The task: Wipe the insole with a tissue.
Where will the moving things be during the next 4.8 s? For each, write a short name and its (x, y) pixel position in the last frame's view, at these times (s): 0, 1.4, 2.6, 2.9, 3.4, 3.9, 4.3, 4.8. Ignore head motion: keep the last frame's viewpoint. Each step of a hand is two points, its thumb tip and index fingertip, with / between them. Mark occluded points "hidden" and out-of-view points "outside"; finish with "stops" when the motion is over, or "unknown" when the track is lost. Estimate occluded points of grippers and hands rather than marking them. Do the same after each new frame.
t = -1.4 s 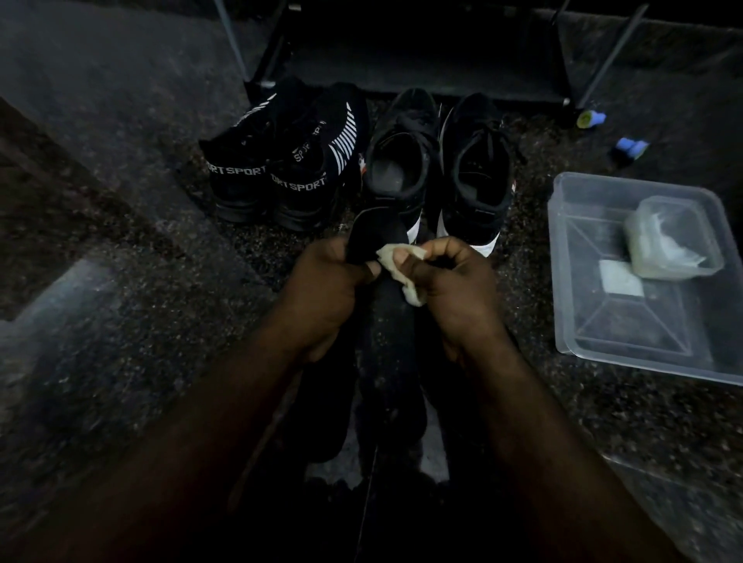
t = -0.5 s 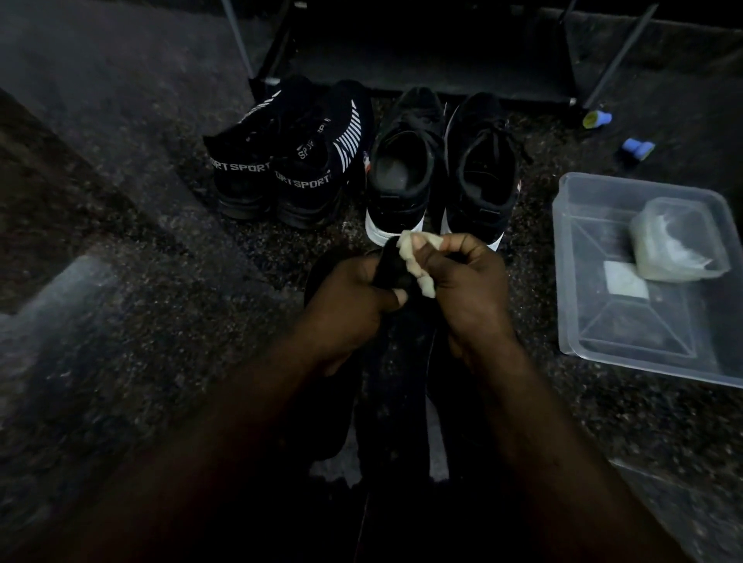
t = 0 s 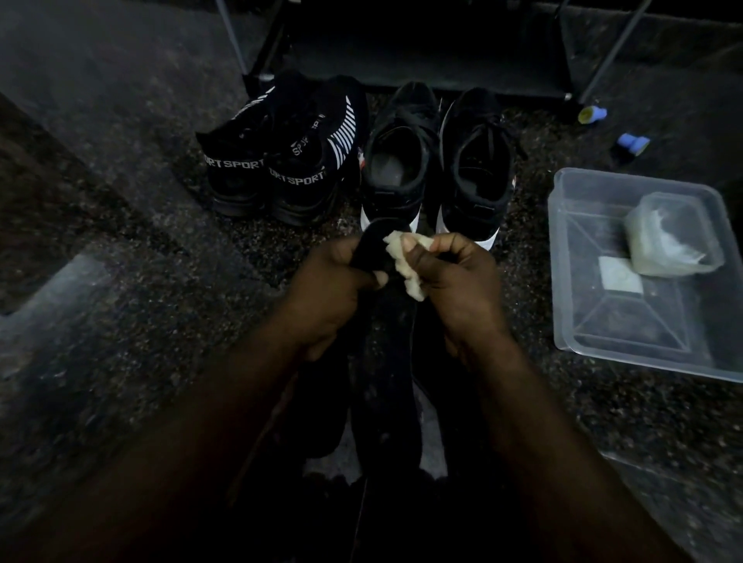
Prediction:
black insole: (387, 342) (370, 322) (356, 289) (376, 307) (366, 332) (376, 325) stops
crumpled white tissue: (405, 260) (385, 271) (336, 262) (400, 242) (396, 242) (427, 238) stops
left hand: (382, 282)/(400, 251) (356, 262)/(372, 236) (329, 222)/(377, 264) (362, 230)/(421, 259) (382, 236)/(417, 285) (392, 241)/(423, 276) stops
right hand: (403, 241)/(414, 253) (378, 248)/(408, 256) (351, 270)/(338, 254) (413, 248)/(405, 236) (408, 240)/(403, 230) (440, 237)/(436, 221) stops

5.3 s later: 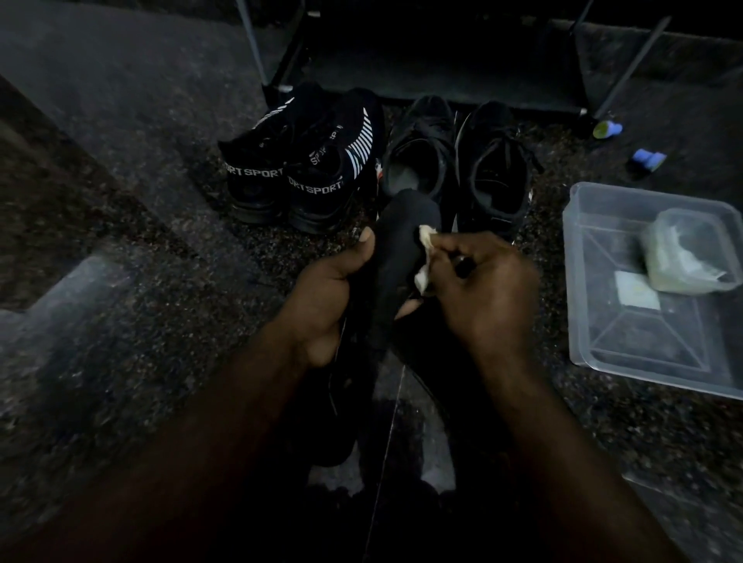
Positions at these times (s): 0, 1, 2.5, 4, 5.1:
black insole: (374, 302) (378, 305) (372, 306) (378, 317) (376, 313)
crumpled white tissue: (425, 255) (408, 267) (382, 257) stops
left hand: (374, 237)/(415, 253) (366, 234)/(405, 252) (375, 245)/(401, 262) (380, 251)/(406, 254) (375, 243)/(405, 257)
right hand: (440, 250)/(432, 236) (427, 260)/(422, 250) (388, 282)/(379, 267) (393, 270)/(395, 260) (388, 274)/(388, 265)

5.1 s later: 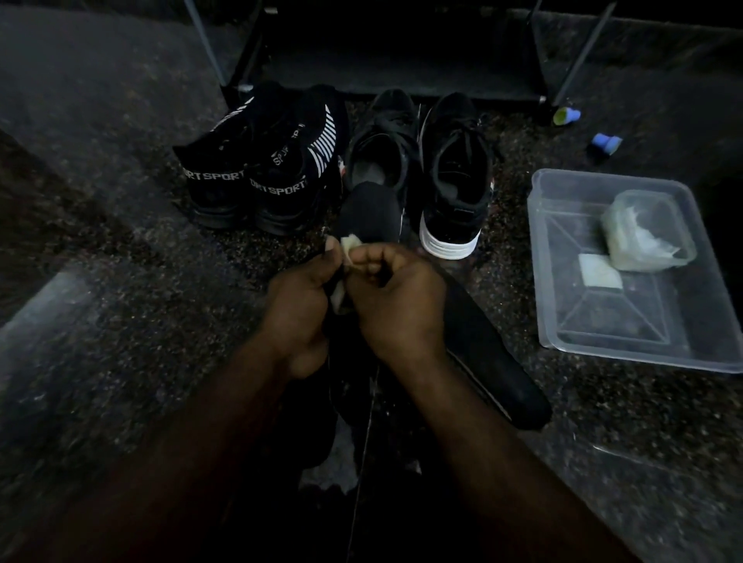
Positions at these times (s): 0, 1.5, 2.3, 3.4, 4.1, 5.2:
black insole: (346, 311) (373, 340) (347, 305) (355, 283) (348, 313) (353, 317)
crumpled white tissue: (347, 255) (399, 254) (378, 274) (397, 257) (357, 275) (363, 277)
left hand: (340, 241)/(372, 253) (372, 310)/(393, 280) (342, 259)/(359, 248) (344, 243)/(393, 263) (345, 242)/(397, 273) (346, 242)/(405, 275)
right hand: (355, 272)/(354, 262) (407, 255)/(403, 244) (382, 282)/(384, 270) (404, 259)/(396, 248) (368, 272)/(356, 258) (371, 271)/(369, 260)

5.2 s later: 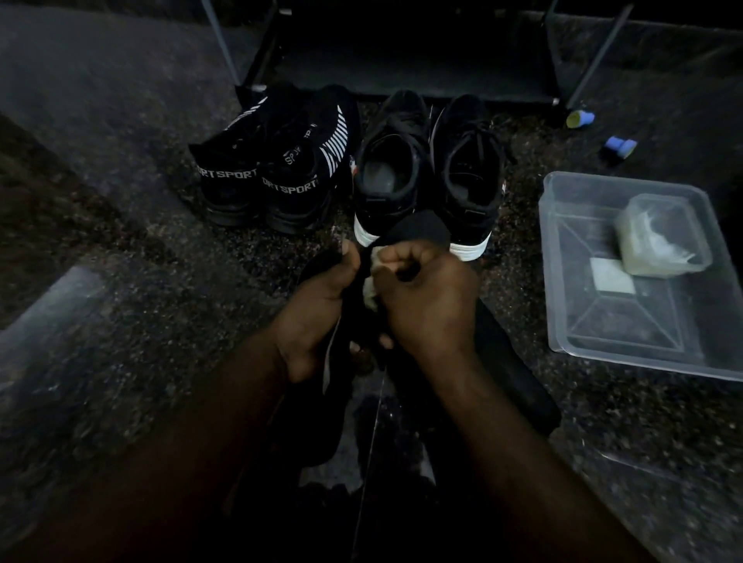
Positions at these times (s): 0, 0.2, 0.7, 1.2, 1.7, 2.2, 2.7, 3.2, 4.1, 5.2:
black insole: (362, 316) (360, 314) (368, 302) (368, 304) (380, 307) (387, 310) (389, 310) (372, 285) (364, 276) (377, 298)
crumpled white tissue: (373, 276) (371, 275) (396, 265) (389, 263) (419, 258) (423, 260) (436, 263) (403, 255) (376, 261) (398, 257)
left hand: (357, 241)/(415, 275) (355, 240)/(409, 278) (362, 240)/(409, 282) (364, 237)/(408, 286) (375, 245)/(417, 293) (388, 252)/(421, 298) (396, 265)/(427, 297) (357, 250)/(399, 257) (344, 237)/(400, 262) (368, 247)/(414, 268)
right hand: (381, 271)/(379, 260) (385, 268)/(379, 256) (410, 257)/(406, 250) (405, 258)/(397, 255) (426, 252)/(417, 246) (430, 250)/(424, 248) (447, 248)/(440, 248) (408, 256)/(401, 241) (379, 268)/(373, 265) (404, 255)/(398, 260)

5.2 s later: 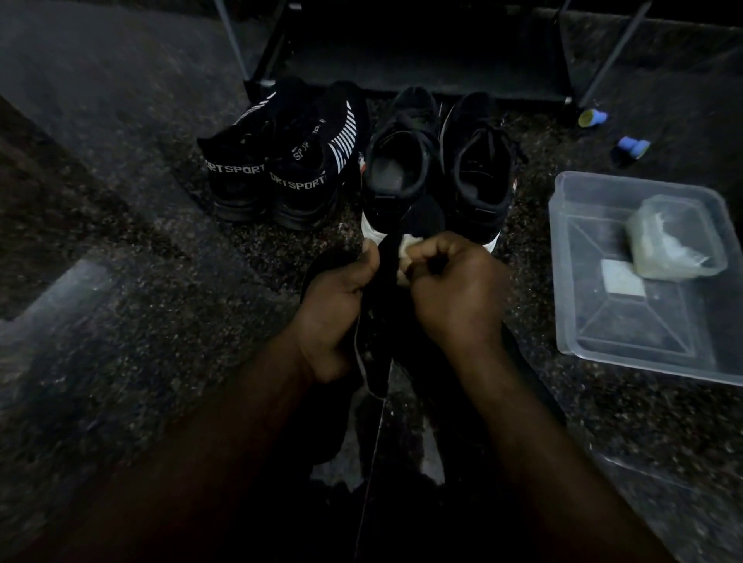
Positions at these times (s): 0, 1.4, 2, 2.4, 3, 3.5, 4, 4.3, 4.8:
black insole: (384, 296) (384, 282) (376, 280) (382, 272) (366, 274) (386, 273) (363, 261) (368, 251) (369, 255)
crumpled white tissue: (406, 255) (402, 255) (392, 260) (406, 255) (376, 259) (416, 250) (370, 287) (377, 277) (355, 275)
left hand: (376, 244)/(422, 267) (366, 241)/(418, 258) (357, 234)/(411, 259) (363, 232)/(421, 255) (357, 231)/(401, 261) (363, 238)/(419, 259) (349, 237)/(406, 272) (348, 233)/(411, 253) (349, 232)/(400, 261)
right hand: (412, 253)/(406, 258) (408, 258)/(404, 261) (400, 264)/(395, 261) (409, 259)/(406, 259) (388, 264)/(381, 258) (425, 253)/(420, 249) (371, 282)/(371, 286) (389, 276)/(382, 274) (363, 270)/(359, 267)

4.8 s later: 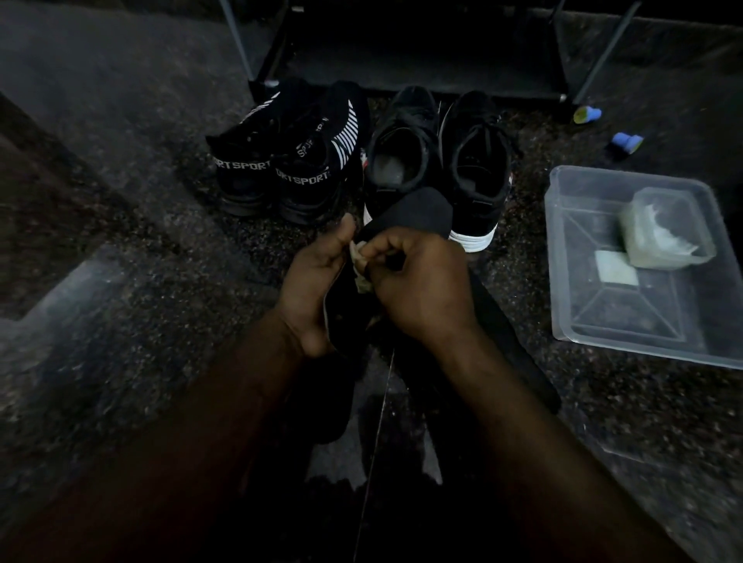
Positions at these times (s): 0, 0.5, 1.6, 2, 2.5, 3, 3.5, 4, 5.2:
black insole: (371, 244) (397, 297) (277, 290) (287, 282) (298, 281) (299, 283) (315, 276) (448, 220) (282, 273)
crumpled white tissue: (359, 263) (394, 246) (262, 234) (286, 221) (295, 218) (293, 223) (310, 227) (304, 216) (256, 223)
left hand: (352, 223)/(401, 250) (375, 261)/(409, 260) (216, 249)/(295, 197) (252, 241)/(307, 209) (272, 242)/(320, 219) (276, 237)/(325, 218) (282, 247)/(346, 218) (332, 234)/(363, 237) (220, 186)/(327, 203)
right hand: (366, 259)/(362, 256) (406, 242)/(401, 242) (266, 248)/(263, 243) (287, 225)/(291, 226) (310, 228)/(302, 224) (303, 233)/(300, 233) (314, 237)/(316, 245) (309, 225)/(324, 231) (272, 232)/(271, 217)

